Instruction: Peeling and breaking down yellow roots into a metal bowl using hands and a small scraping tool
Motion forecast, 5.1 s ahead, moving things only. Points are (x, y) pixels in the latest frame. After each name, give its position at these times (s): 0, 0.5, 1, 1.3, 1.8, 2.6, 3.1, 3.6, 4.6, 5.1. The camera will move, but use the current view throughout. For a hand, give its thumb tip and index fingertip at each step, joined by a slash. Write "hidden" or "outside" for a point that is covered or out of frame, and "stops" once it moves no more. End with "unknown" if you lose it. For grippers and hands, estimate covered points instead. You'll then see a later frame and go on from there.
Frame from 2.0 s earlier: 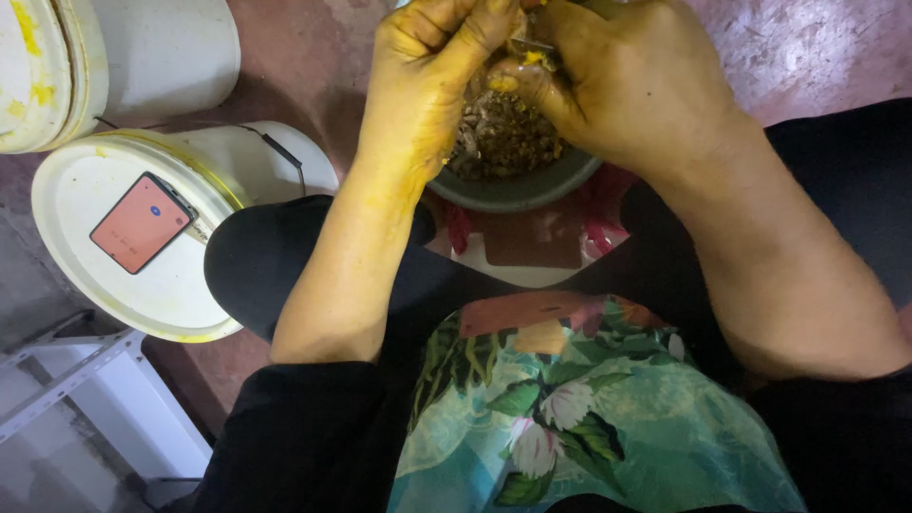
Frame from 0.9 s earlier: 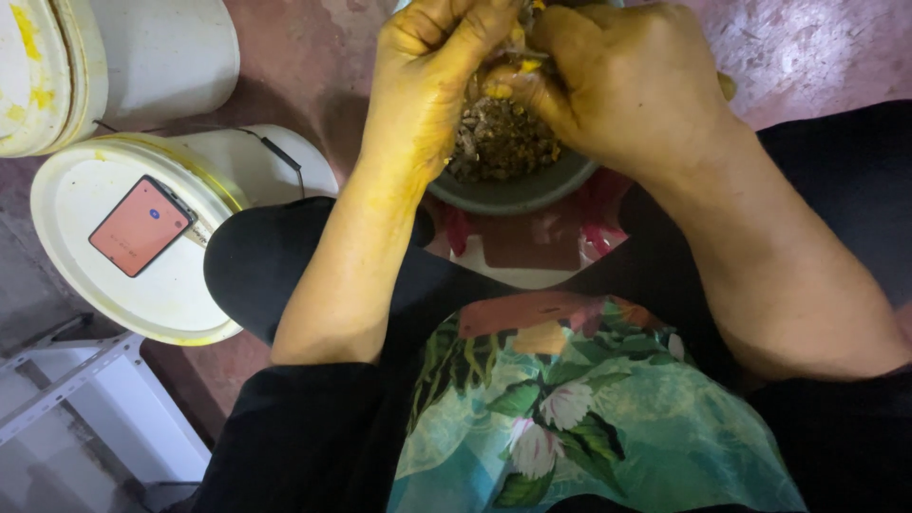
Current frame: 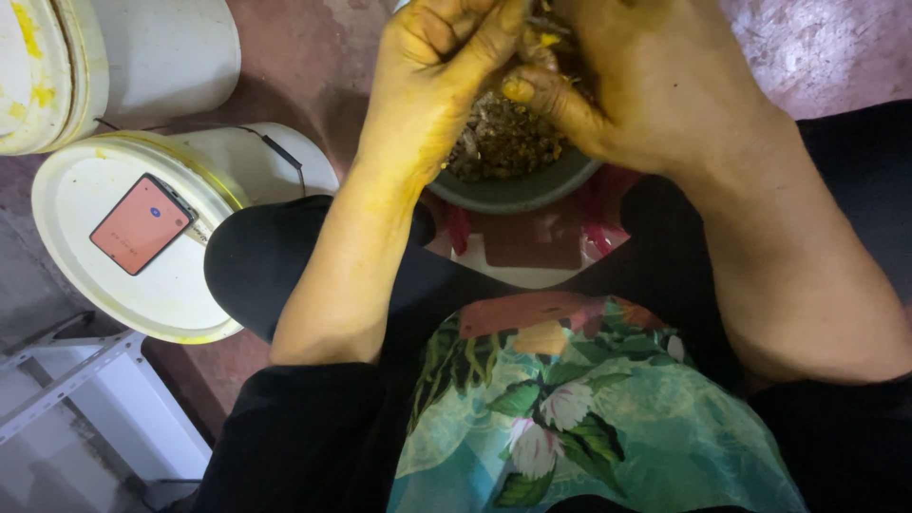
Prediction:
small knife with wooden handle: (553, 27) (539, 55) (552, 19) (552, 30) (562, 23) (555, 30) (550, 26) (563, 12) (555, 21) (551, 25)
knobbly turmeric root: (530, 40) (517, 28) (534, 39) (532, 36) (525, 27) (524, 28) (527, 34) (536, 34) (512, 13) (522, 38)
left hand: (521, 12)/(538, 10) (509, 7)/(519, 5) (521, 17)/(533, 17) (514, 14)/(529, 13) (510, 8)/(524, 4) (510, 5)/outside (517, 10)/(522, 33) (514, 8)/(531, 9) (494, 2)/(483, 36) (504, 5)/(511, 10)
right hand: (528, 86)/(547, 10) (519, 80)/(561, 42) (505, 102)/outside (525, 84)/(563, 33) (524, 89)/(550, 17) (514, 95)/(550, 17) (520, 84)/(555, 15) (514, 73)/(564, 24) (548, 41)/(559, 8) (517, 94)/(551, 8)

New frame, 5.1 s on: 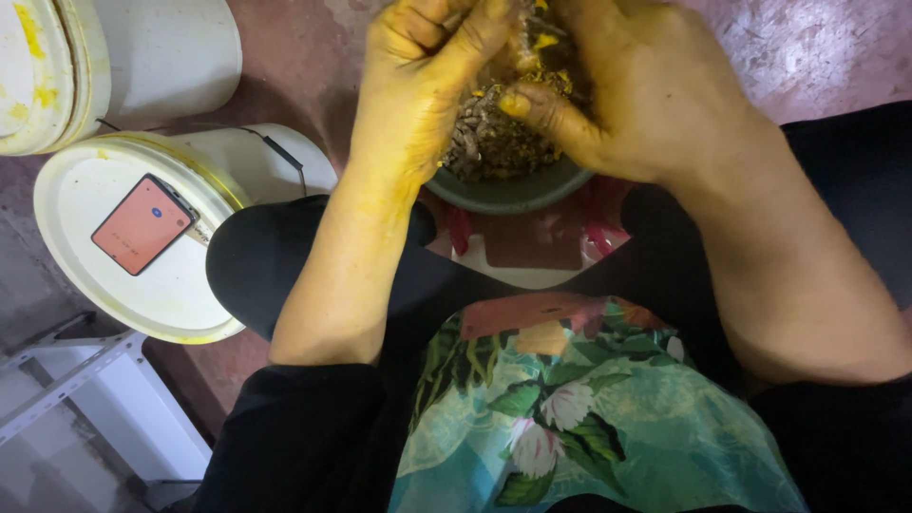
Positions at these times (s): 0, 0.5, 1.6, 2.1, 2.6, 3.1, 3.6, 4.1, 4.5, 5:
small knife with wooden handle: (553, 27) hidden (542, 57) (547, 61) (570, 29) (562, 46) (555, 51) (565, 28) (575, 23) (575, 13)
knobbly turmeric root: (524, 40) (527, 47) (523, 31) (524, 35) (525, 32) (532, 46) (537, 42) (534, 26) (532, 27) (532, 11)
left hand: (506, 6)/(513, 12) (514, 9)/(518, 40) (510, 6)/(517, 14) (510, 5)/(519, 5) (500, 5)/outside (514, 14)/(536, 0) (517, 17)/(542, 3) (511, 3)/(526, 5) (515, 8)/outside outside

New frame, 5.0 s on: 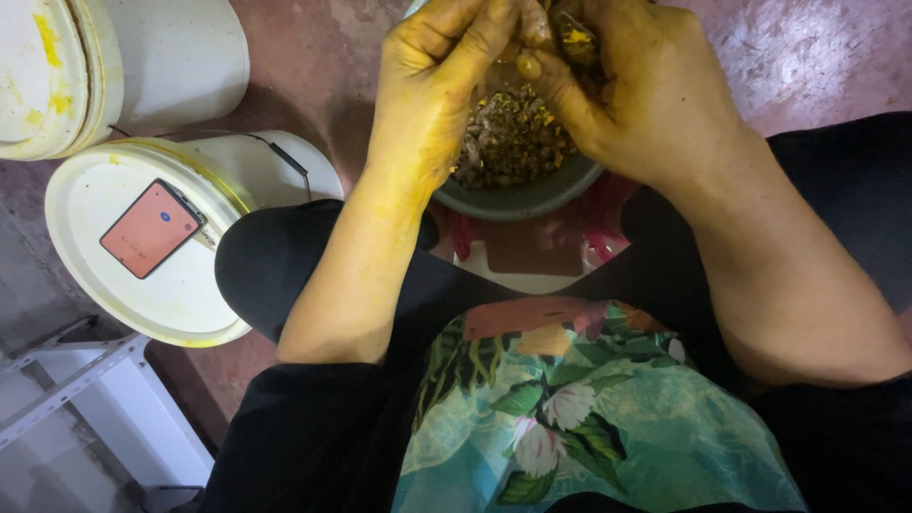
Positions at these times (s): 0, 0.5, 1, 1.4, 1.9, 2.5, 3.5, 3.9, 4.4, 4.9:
small knife with wooden handle: (576, 26) (564, 30) (554, 33) (558, 40) (544, 76) (545, 59) (558, 49) (551, 61) (602, 38) (594, 37)
knobbly turmeric root: (534, 24) (542, 17) (538, 54) (538, 55) (530, 49) (530, 43) (535, 48) (530, 34) stops
left hand: (507, 12)/(531, 9) (517, 23)/outside (521, 31)/(539, 2) (524, 29)/(541, 1) (517, 21)/(536, 12) (518, 24)/outside (520, 18)/outside (512, 15)/(535, 1) (514, 9)/outside (516, 5)/outside
right hand: (538, 53)/(556, 31) (547, 36)/(553, 22) (520, 90)/(569, 19) (515, 100)/(569, 26) (512, 91)/(557, 56) (510, 85)/(570, 41) (517, 83)/(570, 33) (518, 85)/(563, 46) (555, 59)/(588, 46) (557, 23)/(592, 54)

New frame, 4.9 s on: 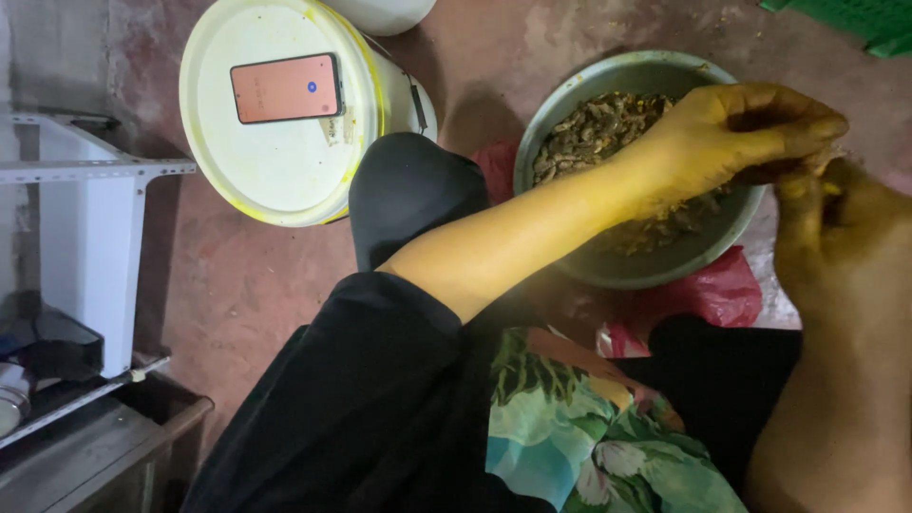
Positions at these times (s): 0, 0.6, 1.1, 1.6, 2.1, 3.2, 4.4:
small knife with wooden handle: (817, 187) (811, 182) (813, 175) (776, 178) (775, 171) (779, 186) (870, 297)
knobbly turmeric root: (824, 157) (810, 167) (800, 176) (785, 153) (768, 141) (756, 141) hidden
left hand: (831, 133)/(841, 128) (826, 150)/(843, 138) (816, 151)/(826, 134) (804, 128)/(801, 121) (778, 117)/(778, 111) (766, 119)/(780, 113) unknown
right hand: (801, 160)/(797, 196) (771, 176)/(796, 180) (747, 193)/(811, 171) (758, 185)/(788, 171) (768, 175)/(775, 173) (751, 170)/(790, 150) (737, 218)/(752, 225)

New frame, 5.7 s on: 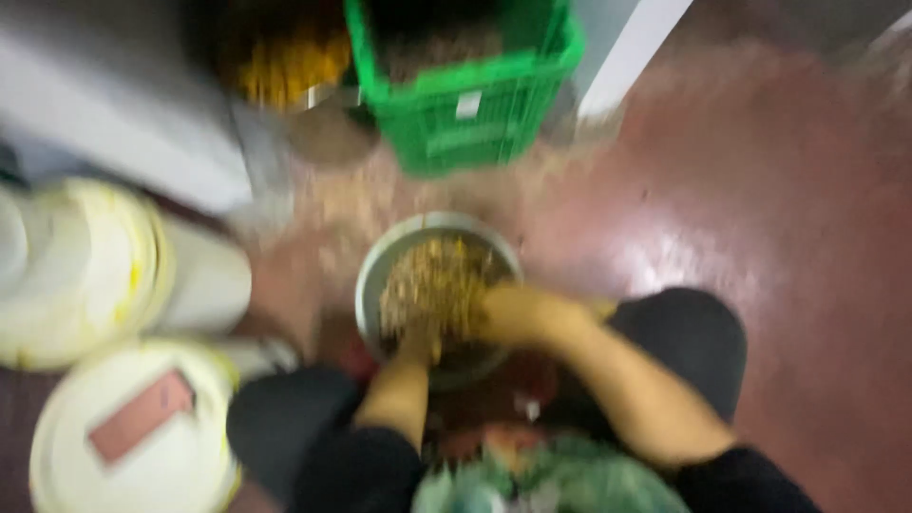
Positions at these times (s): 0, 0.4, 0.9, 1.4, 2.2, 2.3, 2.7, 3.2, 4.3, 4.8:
small knife with wooden handle: (584, 308) (514, 288) (460, 312) (379, 328) (496, 276) (495, 268) (494, 248) (457, 260) (429, 279) (425, 264)
left hand: (441, 330)/(441, 313) (448, 330)/(437, 308) (472, 344)/(480, 338) (396, 354)/(394, 342) (428, 332)/(428, 321) (423, 333)/(428, 319) (442, 281)/(446, 285) (412, 246)/(440, 224) (376, 246)/(446, 229) (399, 236)/(465, 225)
right hand: (469, 337)/(483, 325) (481, 281)/(482, 260) (447, 279)/(450, 251) (441, 320)/(450, 275) (521, 288)/(497, 266) (519, 283)/(500, 260) (504, 257)/(503, 255) (460, 278)/(439, 240) (447, 311)/(428, 280) (443, 295)/(421, 262)

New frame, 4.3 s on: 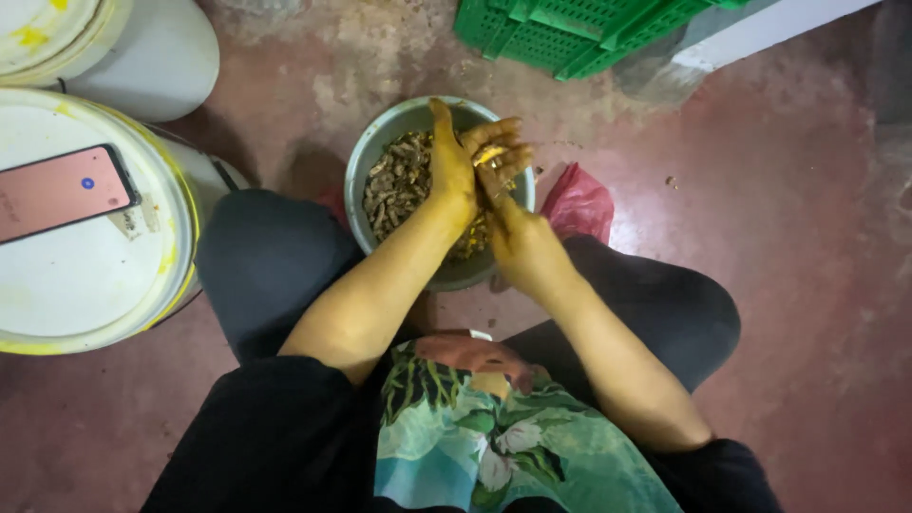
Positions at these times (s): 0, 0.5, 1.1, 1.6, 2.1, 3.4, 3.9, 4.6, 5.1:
small knife with wooden handle: (487, 174) (501, 157) (540, 153) (527, 151) (523, 160) (483, 197) (530, 153) (509, 165) (507, 165)
slender turmeric root: (489, 154) (504, 150) (502, 144) (512, 156) (489, 161) (485, 159) (478, 156) (471, 148) (473, 158)
left hand: (436, 103)/(520, 123) (464, 104)/(538, 128) (489, 94)/(541, 114) (484, 95)/(552, 115) (435, 101)/(525, 139) (433, 93)/(516, 133) (426, 99)/(501, 123) (484, 116)/(512, 113) (485, 127)/(500, 129)
right hand: (493, 218)/(485, 174) (504, 201)/(499, 152) (538, 191)/(537, 132) (538, 212)/(537, 171) (527, 211)/(522, 169) (495, 244)/(491, 200) (524, 217)/(528, 165) (514, 225)/(512, 162) (513, 217)/(511, 176)

